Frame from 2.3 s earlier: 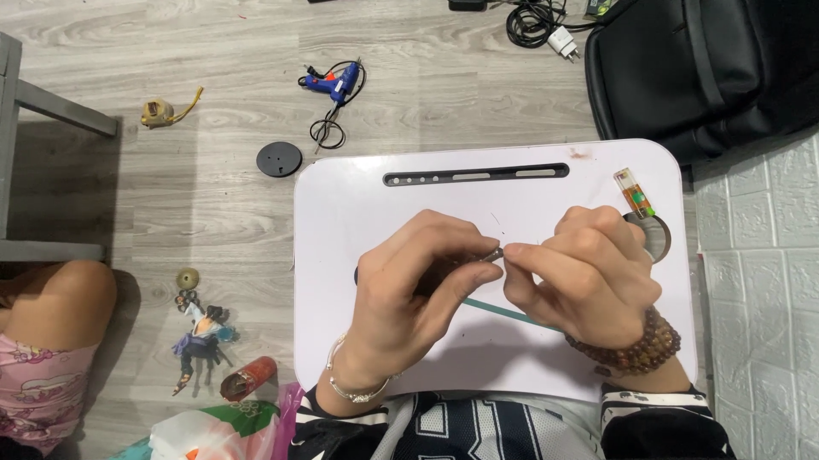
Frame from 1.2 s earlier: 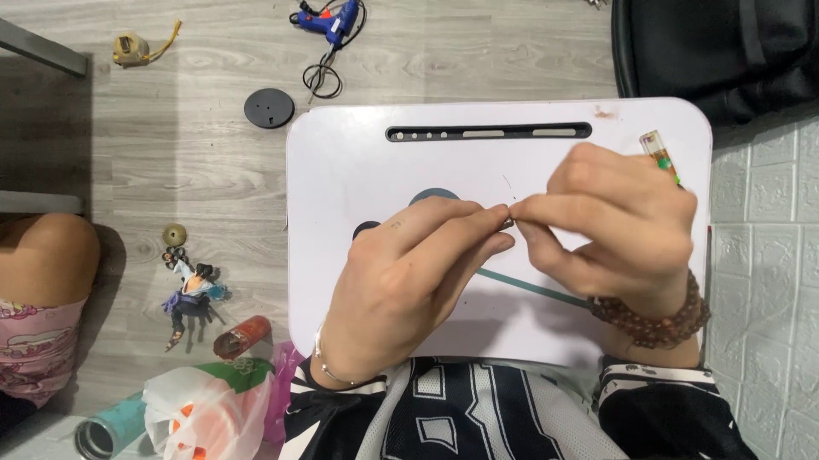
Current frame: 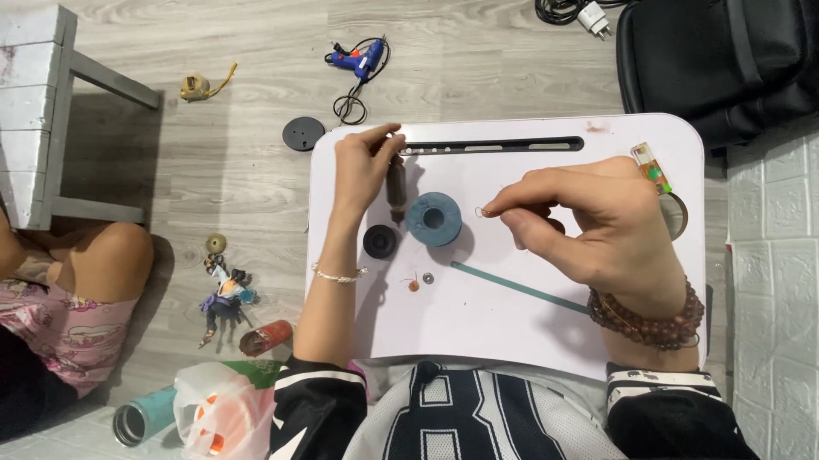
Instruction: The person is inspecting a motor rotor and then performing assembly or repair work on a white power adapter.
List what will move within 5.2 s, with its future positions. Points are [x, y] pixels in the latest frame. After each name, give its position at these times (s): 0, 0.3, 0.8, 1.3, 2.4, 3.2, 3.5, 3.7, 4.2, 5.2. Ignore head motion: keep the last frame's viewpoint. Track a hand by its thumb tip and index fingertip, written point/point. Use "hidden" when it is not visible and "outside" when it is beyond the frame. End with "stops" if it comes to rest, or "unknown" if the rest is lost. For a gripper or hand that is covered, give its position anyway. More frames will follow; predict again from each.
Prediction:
metal motor rotor: [397, 187] [407, 197] [396, 166] stops
short thin copper wire: [480, 212] [484, 220] [484, 215] [485, 225] [494, 224] [486, 199] [478, 204] [476, 203] [469, 203] [443, 155]
left hand: [400, 137]/[401, 129] [413, 160]/[413, 159] [467, 231]/[474, 207] [478, 217]/[472, 219] [474, 218]/[476, 205] [476, 197]/[469, 208] [468, 204]/[461, 211] [466, 208]/[463, 212] [451, 199]/[448, 202] [426, 159]/[423, 168]
right hand: [503, 208]/[491, 209] [502, 214]/[497, 217] [502, 207]/[493, 210] [504, 224]/[494, 222] [509, 224]/[503, 228] [502, 211]/[502, 192] [499, 202]/[488, 192] [498, 208]/[484, 197] [492, 207]/[475, 202] [453, 167]/[459, 131]

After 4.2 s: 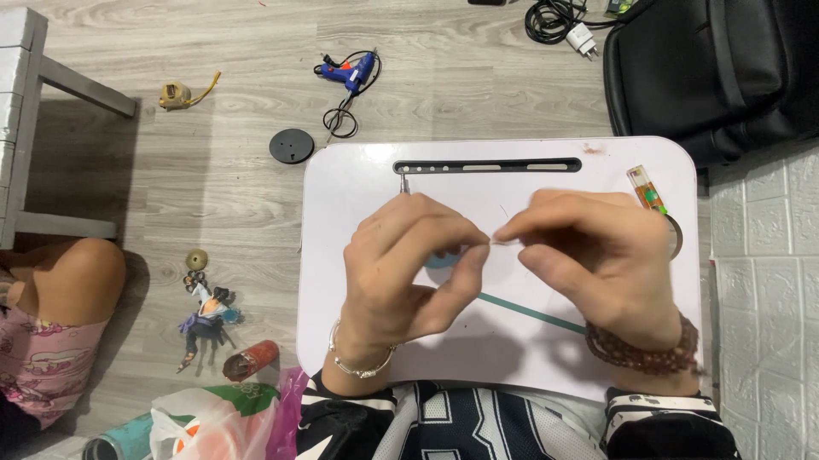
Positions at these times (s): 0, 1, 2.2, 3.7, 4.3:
short thin copper wire: [499, 243] [471, 193] [475, 228] [483, 256] [465, 252]
left hand: [479, 239]/[476, 242] [452, 196]/[450, 206] [463, 228]/[454, 238] [481, 252]/[475, 255] [455, 236]/[444, 244]
right hand: [520, 246]/[500, 238] [476, 202]/[485, 166] [485, 219]/[483, 218] [490, 256]/[471, 263] [472, 255]/[465, 256]

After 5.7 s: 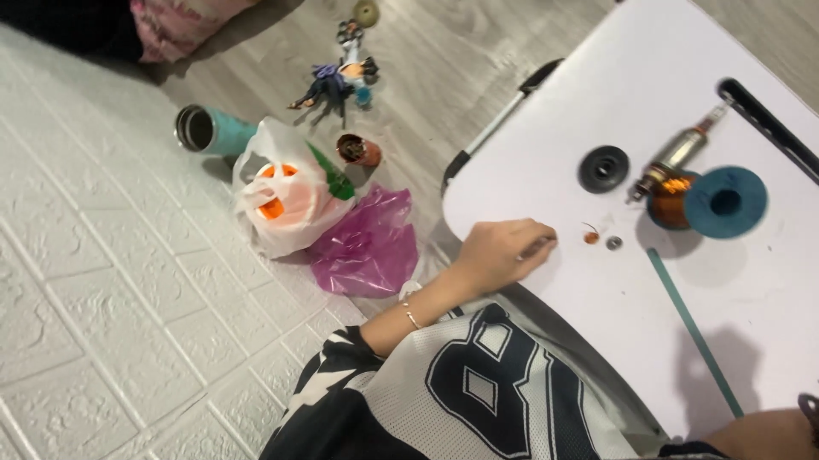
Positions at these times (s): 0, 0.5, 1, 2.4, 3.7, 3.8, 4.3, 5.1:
short thin copper wire: hidden hidden hidden hidden outside outside outside [792, 338]
left hand: [552, 245]/[553, 238] [545, 244]/[544, 239] [527, 242]/[526, 242] [523, 219]/[505, 234] [520, 220]/[502, 230] [527, 223]/[511, 234] [513, 219]/[498, 246] [783, 294]/[777, 301]

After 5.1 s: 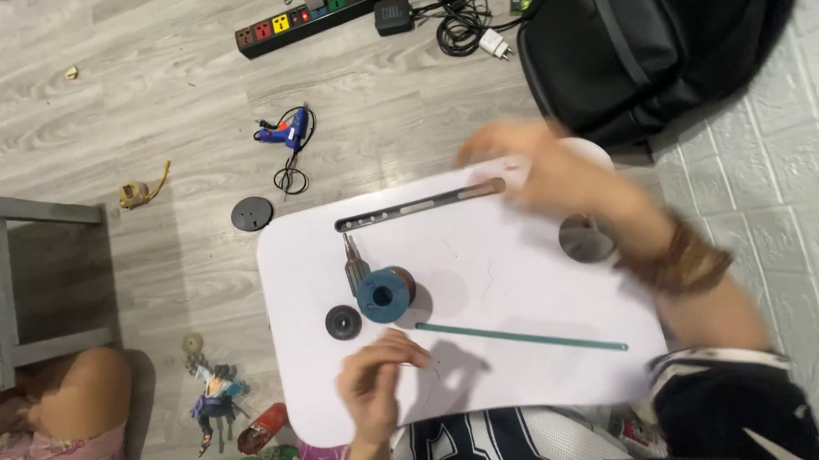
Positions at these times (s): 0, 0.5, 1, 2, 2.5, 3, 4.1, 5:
short thin copper wire: [434, 368] hidden hidden hidden [332, 349] [344, 325] [324, 325] [356, 322]
white power adapter: [494, 43] [494, 43] [486, 71] [425, 255] [377, 294] [377, 277] [374, 278] [377, 270]
black charging cable: [461, 31] [461, 31] [456, 22] [381, 247] hidden hidden [307, 243] [310, 235]
left hand: [395, 364]/[408, 358] [489, 305]/[499, 307] [487, 283]/[491, 295] [336, 345]/[330, 341] [333, 356]/[322, 351] [347, 336]/[327, 324] [301, 340]/[318, 322] [348, 324]/[346, 319]
right hand: [481, 188]/[462, 162] [524, 52]/[519, 47] [482, 85]/[482, 64] [450, 248]/[423, 194] [405, 289]/[384, 231] [400, 271]/[383, 222] [388, 265]/[377, 224] [402, 271]/[397, 218]

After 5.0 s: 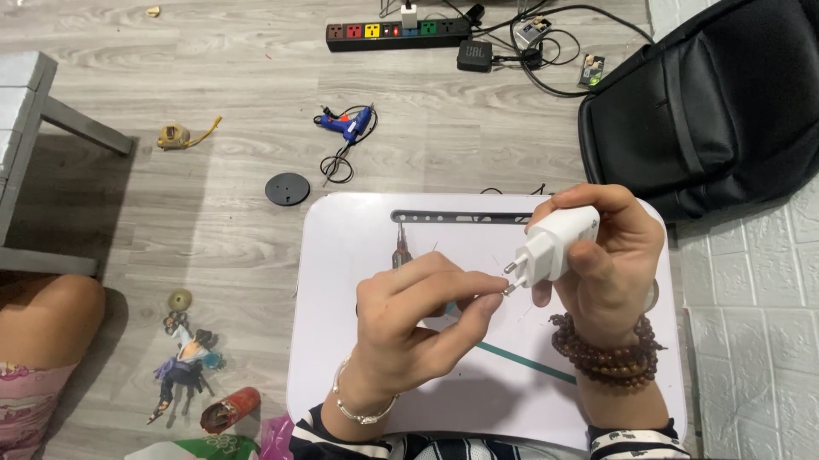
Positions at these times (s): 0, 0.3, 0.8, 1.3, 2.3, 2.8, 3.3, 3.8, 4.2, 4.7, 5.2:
short thin copper wire: [505, 291] [500, 302] [496, 282] [513, 279] hidden hidden hidden [513, 283] [520, 287] [509, 290] [478, 269]
white power adapter: [557, 243] [551, 251] [549, 240] [549, 241] [536, 242] [533, 243] [558, 256] [564, 263] [540, 252] [498, 272] [515, 265]
black charging cable: [512, 190] [517, 195] [517, 195] [521, 192] [516, 192] [502, 195] [545, 196] [548, 195] [533, 196] [539, 209] [538, 206]
left hand: [493, 292]/[497, 285] [495, 302]/[494, 301] [491, 284]/[489, 281] [483, 284]/[506, 280] [491, 286]/[502, 268] [498, 278]/[510, 267] [495, 287]/[506, 280] [502, 293]/[503, 283] [507, 283]/[511, 276] [489, 282]/[491, 282] [465, 270]/[463, 265]
right hand: [581, 250]/[559, 207] [574, 261]/[555, 212] [569, 245]/[552, 207] [577, 233]/[544, 206] [556, 217]/[526, 209] [559, 212]/[527, 209] [588, 256]/[569, 220] [591, 270]/[576, 224] [575, 225]/[528, 213] [478, 295]/[462, 220] [495, 296]/[508, 231]

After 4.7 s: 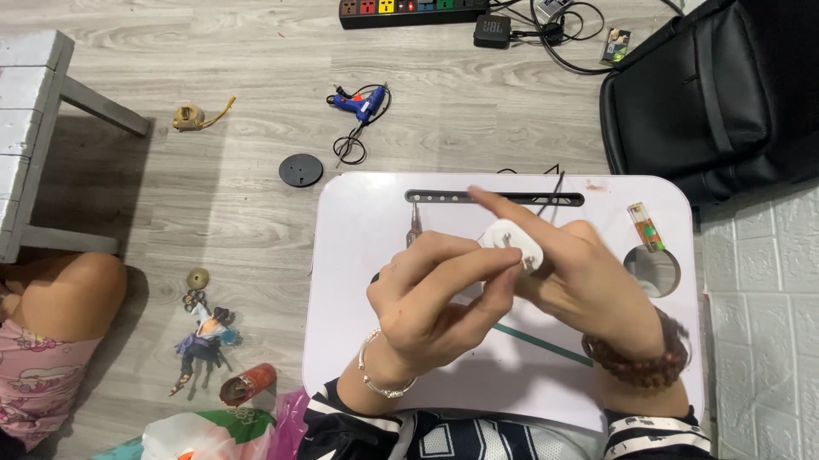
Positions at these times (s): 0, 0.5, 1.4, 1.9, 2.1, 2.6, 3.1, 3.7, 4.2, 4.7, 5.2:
short thin copper wire: [525, 261] [494, 239] [509, 261] [505, 258] [504, 255] [501, 260] [467, 242] [447, 247] [486, 278] [526, 309] [538, 325]
white power adapter: [513, 247] [531, 239] [539, 230] [528, 240] [533, 249] [548, 266] [523, 239] [511, 245] [532, 296] [583, 315] [585, 348]
black charging cable: [557, 181] [555, 177] [492, 175] [539, 174] [544, 177] [558, 188] [563, 189] [554, 199] [566, 204] [566, 226] [566, 226]
left hand: [504, 253]/[507, 252] [480, 240]/[479, 235] [487, 259]/[494, 255] [491, 261]/[491, 254] [491, 260]/[488, 251] [499, 261]/[484, 248] [506, 248]/[492, 217] [481, 262]/[466, 234] [516, 303]/[506, 267] [521, 325]/[515, 293] [524, 332]/[523, 311]
right hand: [492, 269]/[477, 193] [510, 269]/[524, 204] [512, 251]/[536, 187] [504, 265]/[523, 201] [512, 283]/[540, 208] [542, 302]/[539, 230] [532, 263]/[532, 224] [512, 280]/[499, 257] [525, 290]/[526, 258] [568, 339]/[603, 287] [554, 364]/[597, 316]

